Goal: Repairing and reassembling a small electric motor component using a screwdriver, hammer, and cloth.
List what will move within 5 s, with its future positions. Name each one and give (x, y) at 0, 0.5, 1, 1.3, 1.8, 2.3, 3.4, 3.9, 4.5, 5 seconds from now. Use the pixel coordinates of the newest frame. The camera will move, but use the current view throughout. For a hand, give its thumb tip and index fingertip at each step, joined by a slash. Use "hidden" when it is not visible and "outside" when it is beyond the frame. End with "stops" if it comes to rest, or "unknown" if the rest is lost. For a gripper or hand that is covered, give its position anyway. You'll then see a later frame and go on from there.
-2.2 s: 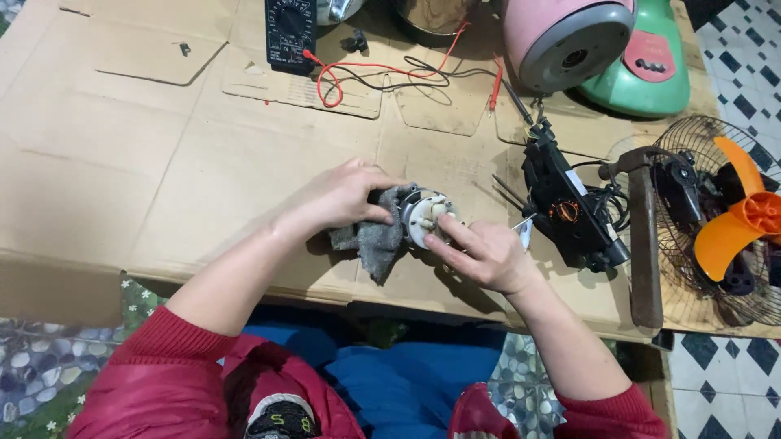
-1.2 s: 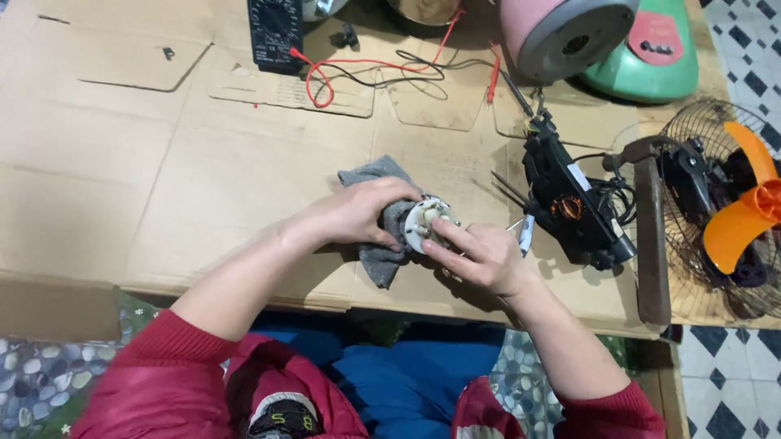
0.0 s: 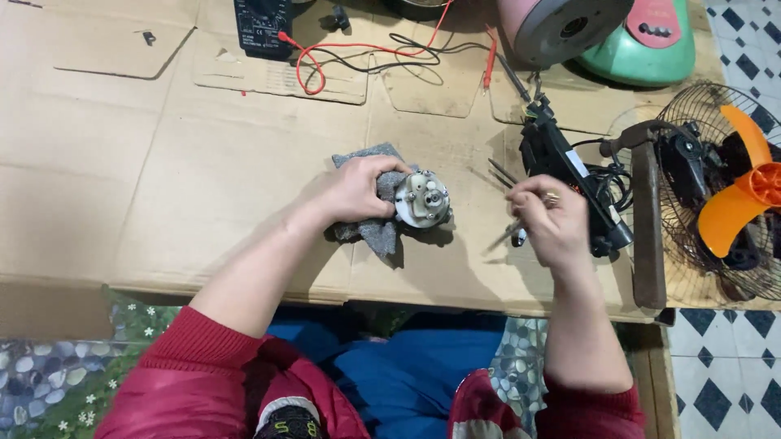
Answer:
small electric motor with white end cap: (420, 199) (420, 191) (421, 188) (421, 190) (420, 197) (420, 190) (423, 162) stops
gray cloth: (378, 222) (382, 221) (382, 221) (382, 220) (383, 224) (382, 195) stops
screwdriver with clear handle and brass cap: (525, 219) (493, 226) (509, 215) (504, 211) (492, 214) (501, 203) (542, 201) (513, 224) (495, 206) (486, 203)
left hand: (384, 211)/(407, 178) (391, 205)/(405, 168) (392, 205)/(407, 168) (390, 203)/(407, 168) (387, 204)/(408, 173) (388, 206)/(403, 173) (398, 181)/(405, 145) stops
right hand: (520, 195)/(513, 200) (483, 230)/(487, 222) (488, 222)/(520, 218) (484, 212)/(515, 208) (474, 217)/(491, 210) (486, 204)/(505, 196) (528, 199)/(538, 195) (526, 240)/(516, 226) (492, 211)/(481, 205) (485, 207)/(476, 208)

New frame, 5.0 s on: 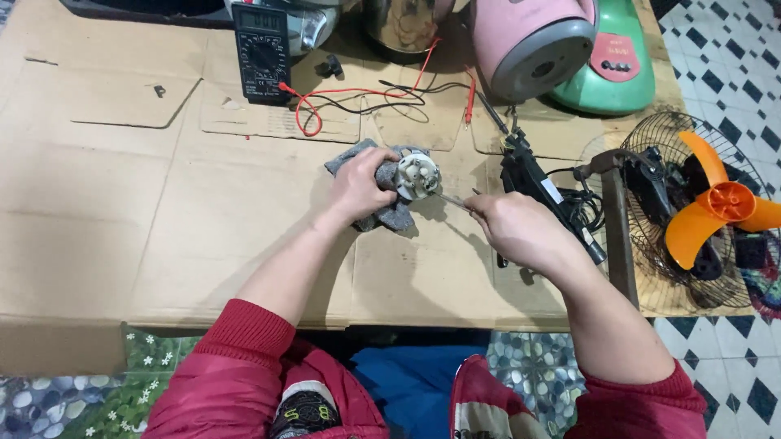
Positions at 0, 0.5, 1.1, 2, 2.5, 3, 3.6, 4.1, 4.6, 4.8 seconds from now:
screwdriver with clear handle and brass cap: (476, 210) (472, 208) (484, 200) (461, 193) (474, 194) (483, 182) (477, 179) (461, 174) (452, 155) (453, 155)
right hand: (475, 213)/(467, 216) (484, 217)/(468, 218) (486, 205)/(477, 210) (466, 197)/(479, 216) (480, 191)/(492, 207) (483, 179)/(498, 199) (489, 177)/(498, 197) (474, 178)/(484, 193) (474, 169)/(452, 155) (481, 170)/(461, 158)

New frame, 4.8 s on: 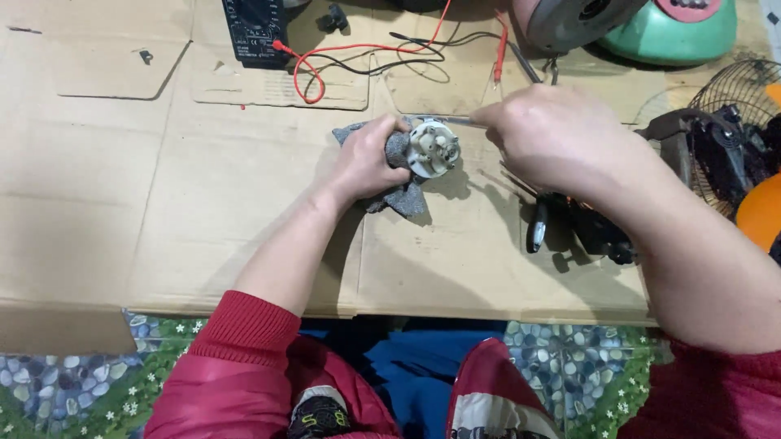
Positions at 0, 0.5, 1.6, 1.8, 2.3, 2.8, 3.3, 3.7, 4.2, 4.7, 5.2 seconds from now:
screwdriver with clear handle and brass cap: (470, 121) (458, 129) (471, 166) (455, 161) (534, 212) (488, 193) (489, 175) (497, 173) (489, 172) (487, 173) (475, 184)
right hand: (502, 138)/(480, 123) (470, 137)/(495, 155) (476, 158)/(486, 184) (474, 164)/(485, 170) (549, 229)/(524, 199) (474, 196)/(473, 174) (603, 183)/(535, 200) (595, 182)/(537, 182) (592, 181)/(535, 175) (581, 178)/(530, 177) (500, 192)/(489, 208)

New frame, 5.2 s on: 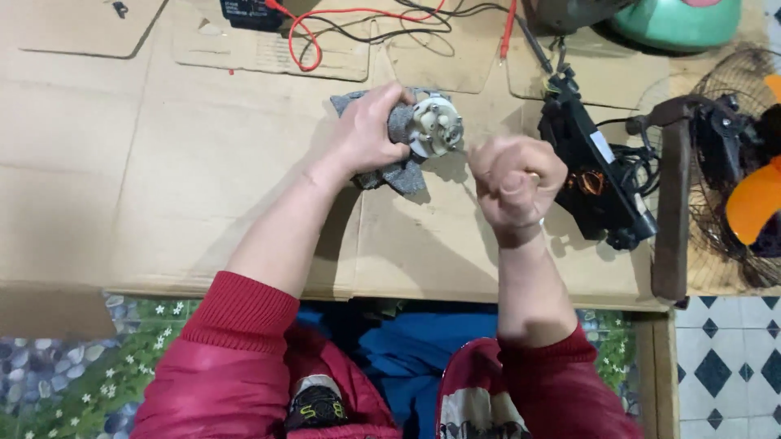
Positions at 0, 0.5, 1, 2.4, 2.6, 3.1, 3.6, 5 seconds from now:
screwdriver with clear handle and brass cap: (494, 162) (505, 160) (514, 157) (531, 117) (511, 103) (525, 116) (494, 114) (497, 100)
right hand: (523, 171)/(504, 189) (548, 150)/(546, 152) (557, 134)/(553, 126) (563, 87)/(561, 83) (526, 75)/(518, 55) (566, 75)/(540, 112) (568, 74)/(523, 106) (617, 82)/(557, 83)

